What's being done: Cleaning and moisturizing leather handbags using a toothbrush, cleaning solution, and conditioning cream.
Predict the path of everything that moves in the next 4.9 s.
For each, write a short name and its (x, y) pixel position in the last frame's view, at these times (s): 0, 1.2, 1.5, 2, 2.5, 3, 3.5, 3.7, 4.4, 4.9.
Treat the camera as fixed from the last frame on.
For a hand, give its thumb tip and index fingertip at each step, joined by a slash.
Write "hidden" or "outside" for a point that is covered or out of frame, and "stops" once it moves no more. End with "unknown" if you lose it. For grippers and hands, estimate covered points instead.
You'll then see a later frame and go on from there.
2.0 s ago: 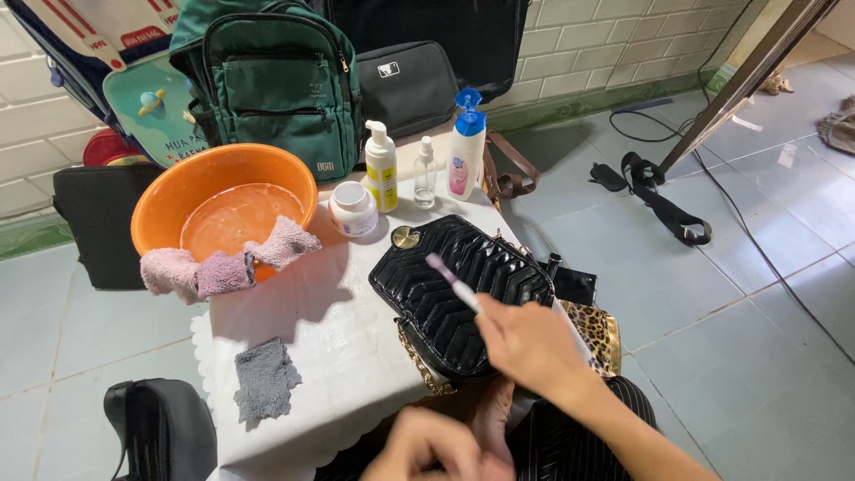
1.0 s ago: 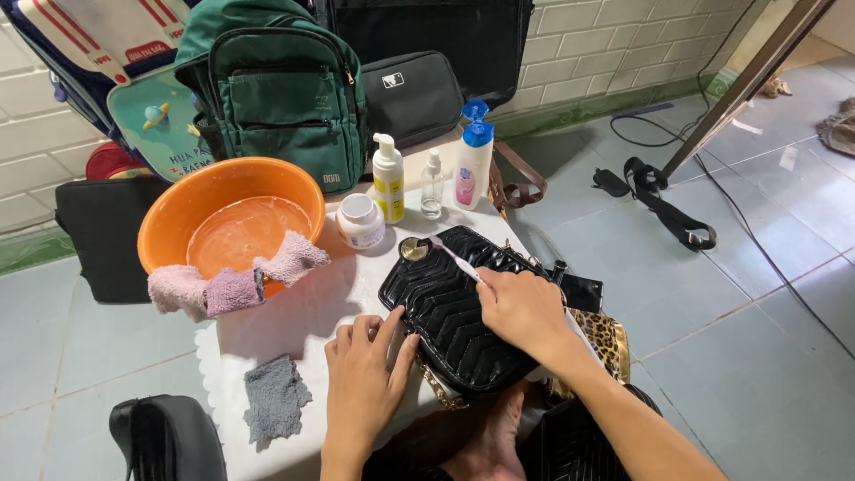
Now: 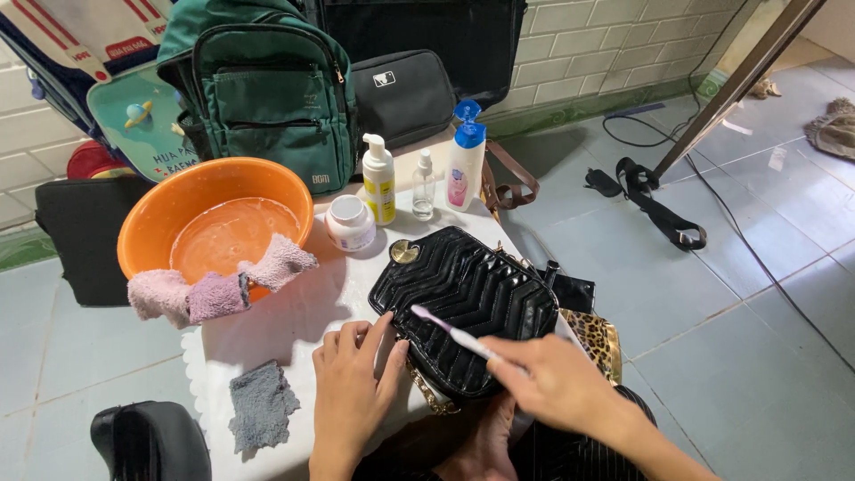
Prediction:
purple and white toothbrush: (470, 343) (447, 301) (426, 312) (489, 274) (475, 272) (472, 336) (473, 321) (457, 324) (467, 354) (472, 326)
right hand: (499, 358)/(487, 337) (460, 322)/(457, 309) (447, 324)/(440, 307) (500, 301)/(497, 283) (483, 295)/(480, 290) (500, 354)/(487, 325) (488, 351)/(484, 336) (473, 355)/(462, 334) (492, 381)/(475, 346) (495, 352)/(479, 329)

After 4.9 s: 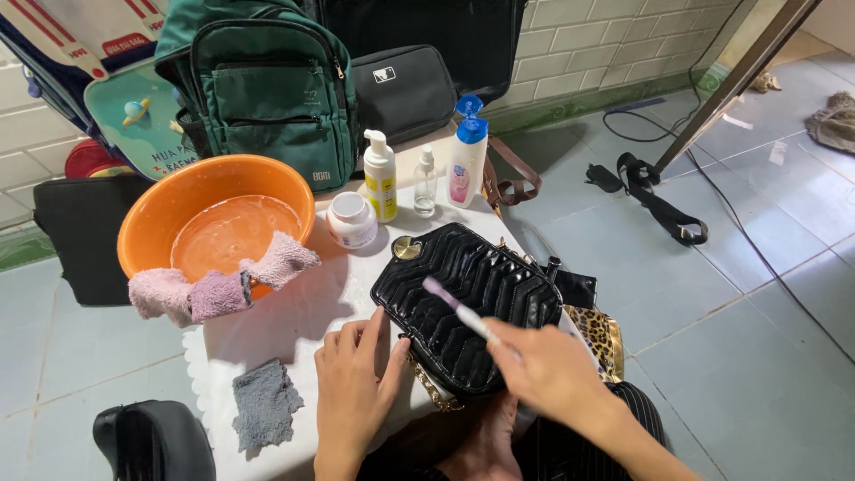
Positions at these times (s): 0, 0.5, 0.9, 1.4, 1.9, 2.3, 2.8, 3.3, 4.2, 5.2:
purple and white toothbrush: (473, 321) (471, 321) (483, 323) (485, 328) (486, 330) (484, 332) (523, 314) (520, 349) (522, 355) (531, 401)
right hand: (496, 346)/(480, 324) (492, 342)/(476, 320) (504, 350)/(486, 321) (505, 357)/(495, 324) (502, 358)/(495, 324) (508, 363)/(502, 330) (541, 344)/(538, 321) (546, 375)/(541, 356) (545, 374)/(540, 352) (575, 418)/(561, 386)

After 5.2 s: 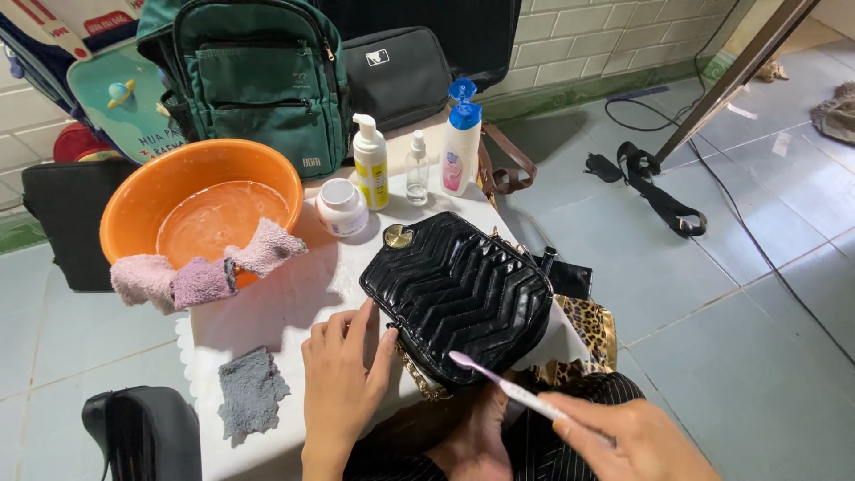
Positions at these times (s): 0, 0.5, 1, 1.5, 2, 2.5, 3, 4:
purple and white toothbrush: (524, 397) (525, 408) (484, 389) (469, 371) (439, 348) (451, 298) (460, 285) (459, 262)
left hand: (392, 337)/(369, 300) (394, 339)/(371, 303) (393, 338)/(368, 302) (393, 340)/(374, 308) (394, 339)/(375, 311) (397, 339)/(379, 312) (396, 343)/(378, 316) (393, 345)/(375, 322)
right hand: (568, 416)/(554, 383) (567, 424)/(549, 395) (525, 404)/(509, 370) (498, 386)/(482, 356) (471, 361)/(457, 337) (479, 313)/(475, 306) (481, 307)/(481, 301) (472, 283)/(471, 281)

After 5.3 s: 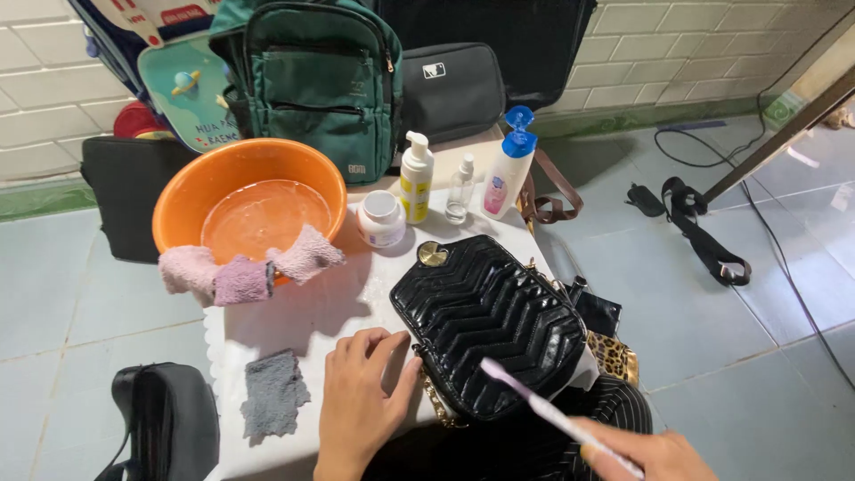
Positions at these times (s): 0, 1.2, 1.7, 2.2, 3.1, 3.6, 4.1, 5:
purple and white toothbrush: (552, 414) (614, 415) (589, 394) (558, 359) (303, 222) (298, 207) (337, 219) (371, 383)
left hand: (416, 365)/(402, 336) (420, 369)/(407, 341) (423, 371)/(408, 344) (421, 372)/(404, 347) (420, 378)/(404, 356) (420, 377)/(403, 354) (424, 378)/(406, 357) (381, 383)/(371, 398)
right hand: (590, 448)/(575, 419) (645, 471)/(634, 434) (608, 448)/(602, 416) (597, 401)/(582, 401) (308, 201)/(325, 213) (304, 192)/(317, 193) (355, 220)/(353, 212) outside/(453, 439)

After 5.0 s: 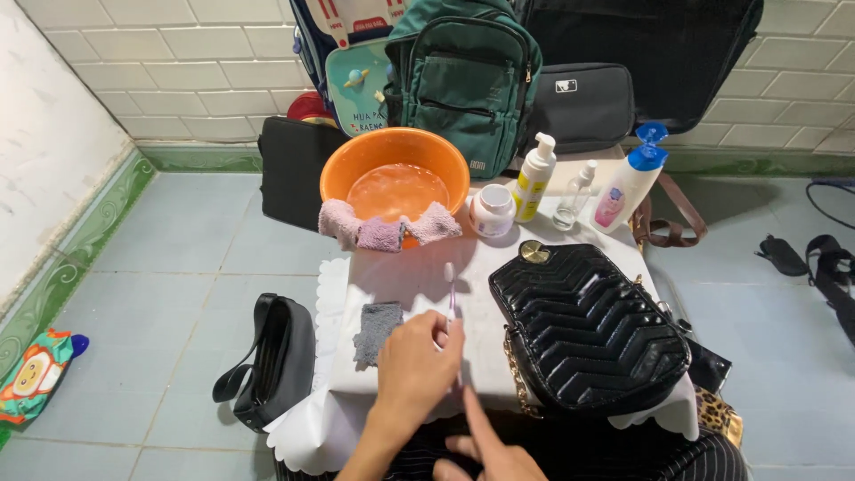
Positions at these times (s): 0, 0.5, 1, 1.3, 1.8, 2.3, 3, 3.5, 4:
purple and white toothbrush: (454, 321) (430, 316) (438, 307) stops
small gray cloth: (377, 331) (377, 331) (379, 323) (448, 333) (619, 245) (497, 257) (622, 208) (552, 228) (575, 236)
left hand: (462, 324)/(449, 337) (436, 307)/(408, 292) (372, 312)/(362, 295) (447, 325)/(442, 324) (506, 294)/(491, 280) (504, 292)/(491, 297) (502, 290)/(491, 279) (503, 292)/(498, 288) (501, 291)/(497, 286)

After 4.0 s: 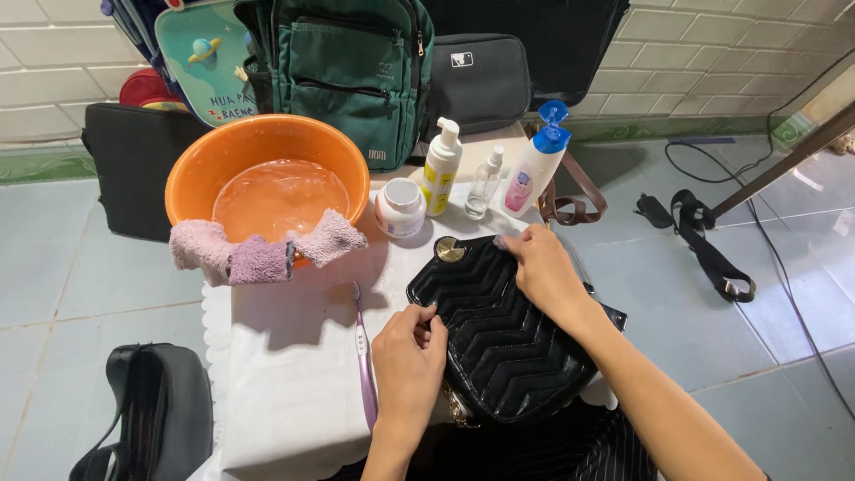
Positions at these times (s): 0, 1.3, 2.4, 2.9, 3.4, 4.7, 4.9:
small gray cloth: (505, 242) (520, 405) (495, 339) (513, 274) (495, 252) (572, 328) (507, 381)
left hand: (437, 320)/(432, 313) (435, 319)/(432, 315) (454, 329)/(431, 311) stops
right hand: (520, 260)/(493, 247) (556, 428)/(516, 415) (503, 359)/(486, 342) (504, 298)/(494, 284) (507, 263)/(496, 250) (587, 353)/(565, 338) (527, 401)/(505, 376)

